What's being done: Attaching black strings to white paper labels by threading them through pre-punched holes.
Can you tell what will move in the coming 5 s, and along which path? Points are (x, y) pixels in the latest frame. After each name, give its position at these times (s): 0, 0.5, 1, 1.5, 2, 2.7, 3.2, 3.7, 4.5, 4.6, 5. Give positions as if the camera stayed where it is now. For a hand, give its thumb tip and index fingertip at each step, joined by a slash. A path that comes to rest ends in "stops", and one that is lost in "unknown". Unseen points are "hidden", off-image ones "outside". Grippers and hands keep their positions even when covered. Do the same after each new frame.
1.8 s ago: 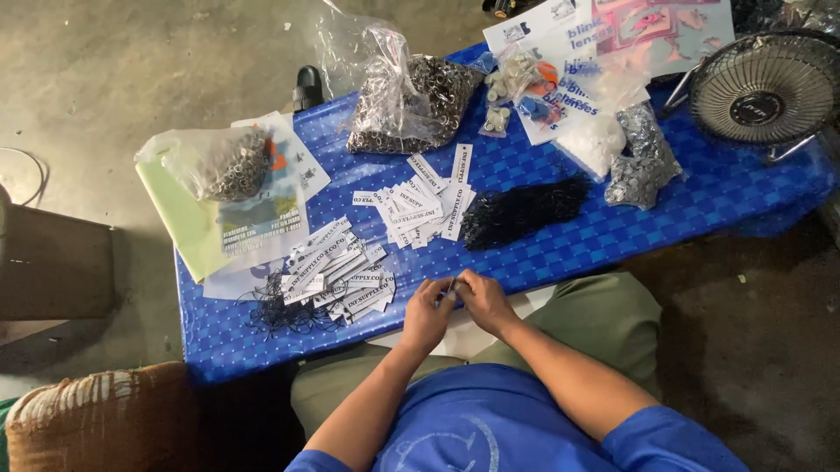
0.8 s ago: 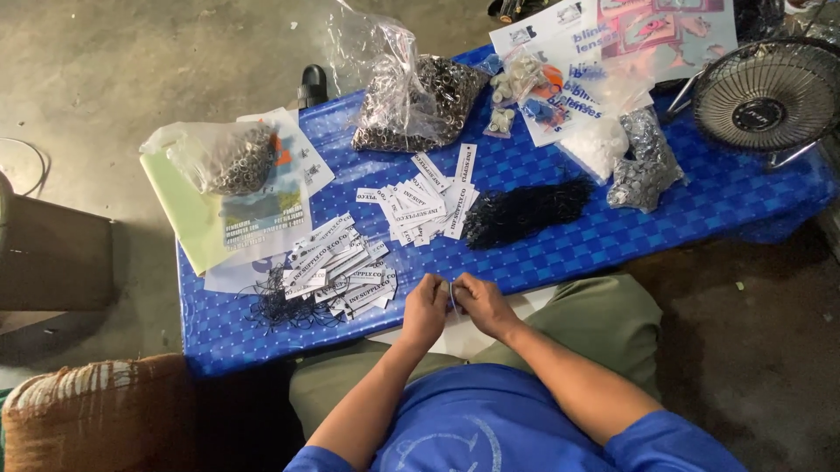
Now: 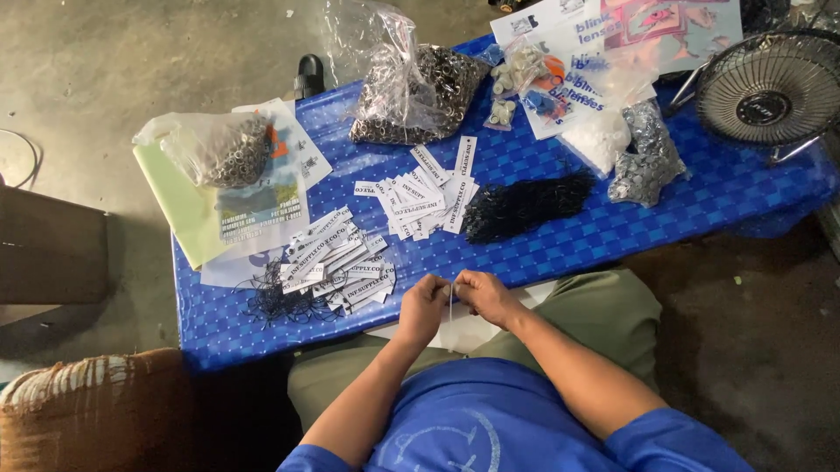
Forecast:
white paper label: (451, 304) (452, 317) (450, 311) (465, 288) (462, 285) (448, 297) (323, 236) stops
thin black string: hidden hidden hidden (442, 273) (423, 275) (442, 289) (276, 276) hidden hidden hidden hidden
left hand: (445, 290)/(448, 288) (442, 294)/(440, 288) (435, 286)/(437, 291) (406, 273)/(417, 275) (380, 269)/(381, 273) (441, 288)/(446, 300) (307, 265)/(322, 264) (271, 285)/(273, 280) (428, 296)/(426, 272) (435, 307)/(432, 282) (449, 289)/(447, 266)
right hand: (457, 289)/(456, 296) (455, 288)/(453, 297) (442, 298)/(449, 291) (465, 277)/(471, 278) (464, 283)/(469, 281) (450, 287)/(454, 296) (463, 277)/(460, 272) (511, 250)/(511, 243) (472, 267)/(476, 244) (472, 271)/(470, 250) (482, 268)/(477, 247)

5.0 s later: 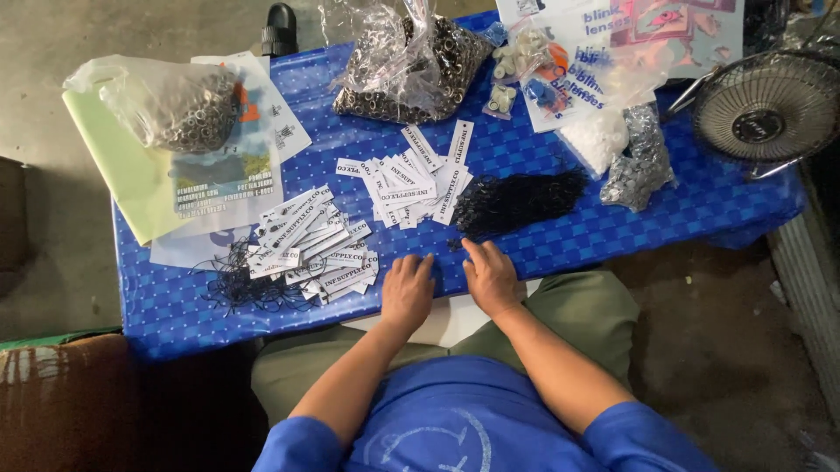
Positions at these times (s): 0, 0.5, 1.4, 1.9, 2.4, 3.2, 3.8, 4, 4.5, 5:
thin black string: hidden hidden hidden hidden (454, 273) (438, 297) (459, 268) (454, 266) (442, 264) (442, 265)
left hand: (431, 281)/(431, 257) (447, 251)/(440, 248) (449, 250)/(444, 251) (442, 250)/(439, 253) (450, 290)/(442, 291) (411, 328)/(406, 327) (418, 312)/(415, 309) (422, 303)/(413, 300) (410, 211)/(404, 190) (410, 205)/(403, 201)
right hand: (467, 262)/(464, 241) (465, 266)/(465, 245) (468, 265)/(469, 239) (466, 265)/(470, 240) (453, 266)/(449, 270) (473, 247)/(468, 248) (487, 237)/(483, 238) (481, 243)/(476, 241) (468, 250)/(465, 251) (464, 247)/(462, 249)

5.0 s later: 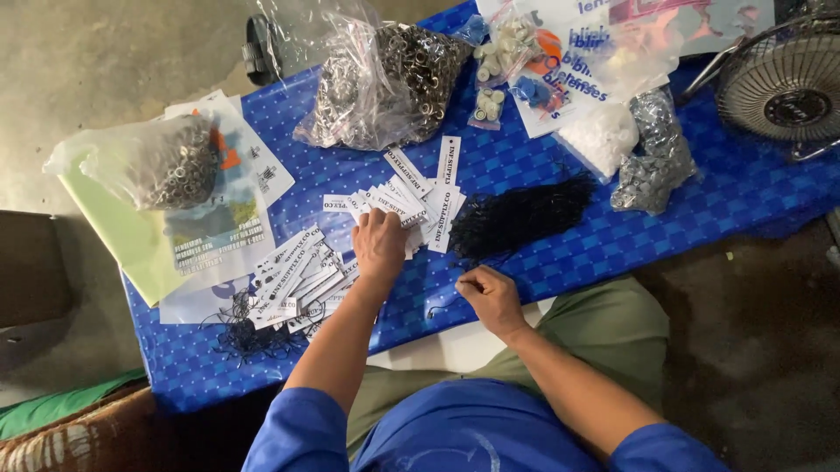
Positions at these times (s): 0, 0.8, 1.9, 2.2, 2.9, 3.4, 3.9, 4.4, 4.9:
white paper label: (398, 210) (438, 309) (438, 332) (440, 337) (440, 334) (436, 328) (423, 331) (435, 333) (438, 325)
left hand: (404, 232)/(394, 228) (438, 320)/(441, 297) (436, 345)/(445, 322) (442, 345)/(448, 329) (442, 348)/(445, 331) (438, 343)/(439, 318) (423, 344)/(426, 308) (432, 341)/(423, 309) (438, 336)/(440, 317)
right hand: (461, 278)/(459, 280) (448, 300)/(450, 302) (443, 329)/(454, 340) (448, 330)/(456, 340) (452, 324)/(455, 332) (452, 319)/(453, 328) (442, 331)/(447, 334) (452, 317)/(443, 313) (451, 316)/(453, 312)

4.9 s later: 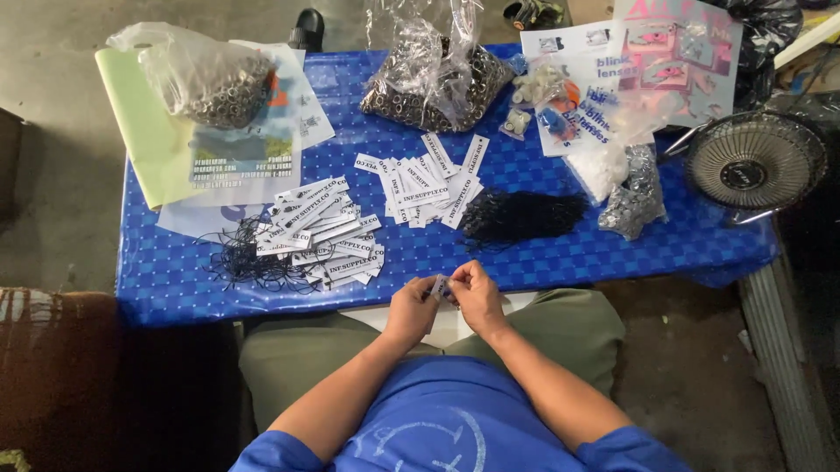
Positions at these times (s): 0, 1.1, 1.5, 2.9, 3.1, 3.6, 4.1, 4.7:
white paper label: (440, 288) (442, 309) (440, 311) (460, 272) (453, 281) (437, 292) (315, 202) (316, 205)
thin black string: hidden hidden hidden (418, 274) (428, 280) (422, 287) (235, 248) hidden
left hand: (439, 297)/(443, 281) (438, 295)/(440, 288) (432, 292)/(433, 293) (371, 279)/(366, 282) (405, 272)/(399, 249) (430, 292)/(422, 298) (303, 214)/(296, 220) (278, 232)/(278, 221)
right hand: (453, 283)/(455, 280) (449, 292)/(450, 288) (443, 295)/(444, 288) (457, 284)/(467, 250) (444, 295)/(447, 256) (443, 299)/(429, 273) (474, 266)/(478, 259) (471, 269)/(480, 273)

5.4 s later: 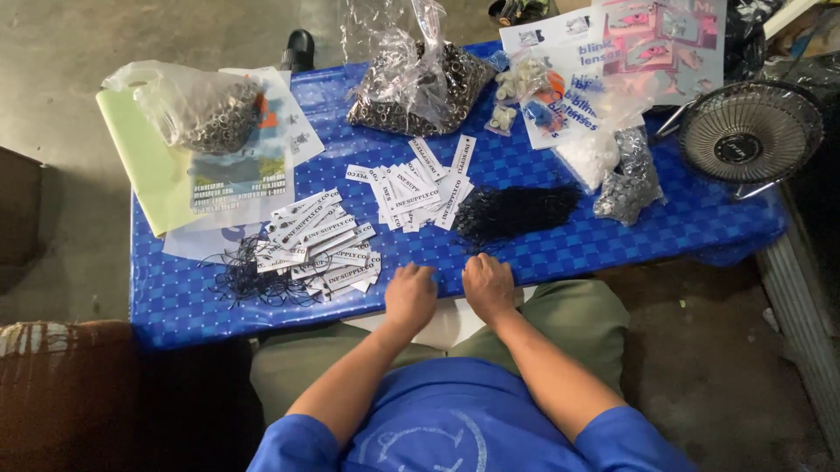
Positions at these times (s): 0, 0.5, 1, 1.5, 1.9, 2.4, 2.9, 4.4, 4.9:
white paper label: hidden hidden hidden hidden hidden hidden (413, 199) (429, 283) (424, 279)
thin black string: hidden (450, 269) (446, 289) (435, 294) (456, 264) (439, 268) (438, 266) hidden hidden
left hand: (429, 284)/(432, 275) (443, 271)/(446, 272) (440, 295)/(438, 296) (401, 319)/(400, 318) (411, 303)/(407, 303) (412, 231)/(407, 214) (406, 214)/(397, 211) (418, 275)/(423, 272) (418, 274)/(413, 273)
right hand: (465, 269)/(474, 277) (454, 276)/(454, 280) (462, 265)/(459, 268) (480, 250)/(474, 252) (487, 238)/(482, 233) (443, 268)/(442, 271) (442, 267)/(444, 270) (439, 269)/(441, 277) (435, 272)/(441, 281)

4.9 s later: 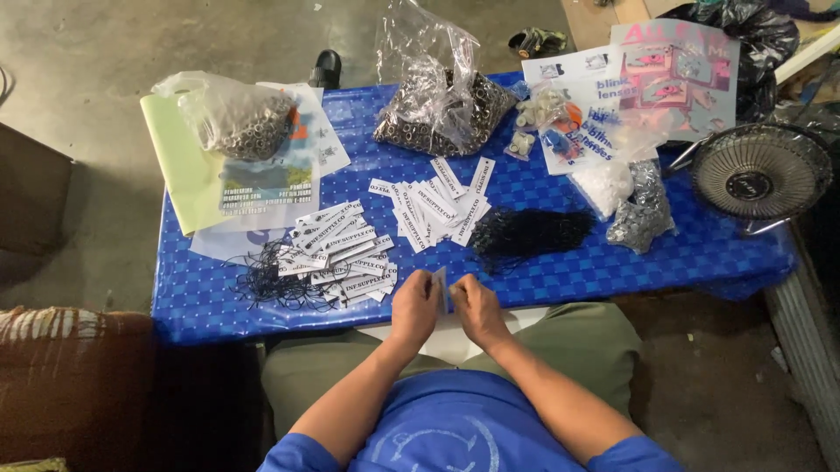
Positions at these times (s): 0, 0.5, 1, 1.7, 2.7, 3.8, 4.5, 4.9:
white paper label: (441, 291) (445, 296) (445, 304) (464, 297) (435, 312) (435, 309) (435, 310) (353, 247)
thin black string: hidden hidden hidden (443, 281) (421, 299) hidden (415, 303) (283, 264)
left hand: (435, 286)/(431, 285) (443, 296)/(444, 287) (441, 296)/(443, 300) (414, 278)/(424, 281) (396, 259)/(390, 271) (431, 310)/(431, 290) (423, 309)/(421, 313) (337, 252)/(330, 260)
right hand: (453, 285)/(457, 295) (453, 292)/(451, 299) (448, 296)/(447, 304) (461, 289)/(457, 289) (424, 319)/(422, 311) (435, 306)/(435, 327) (439, 318)/(438, 319) (509, 266)/(507, 261)

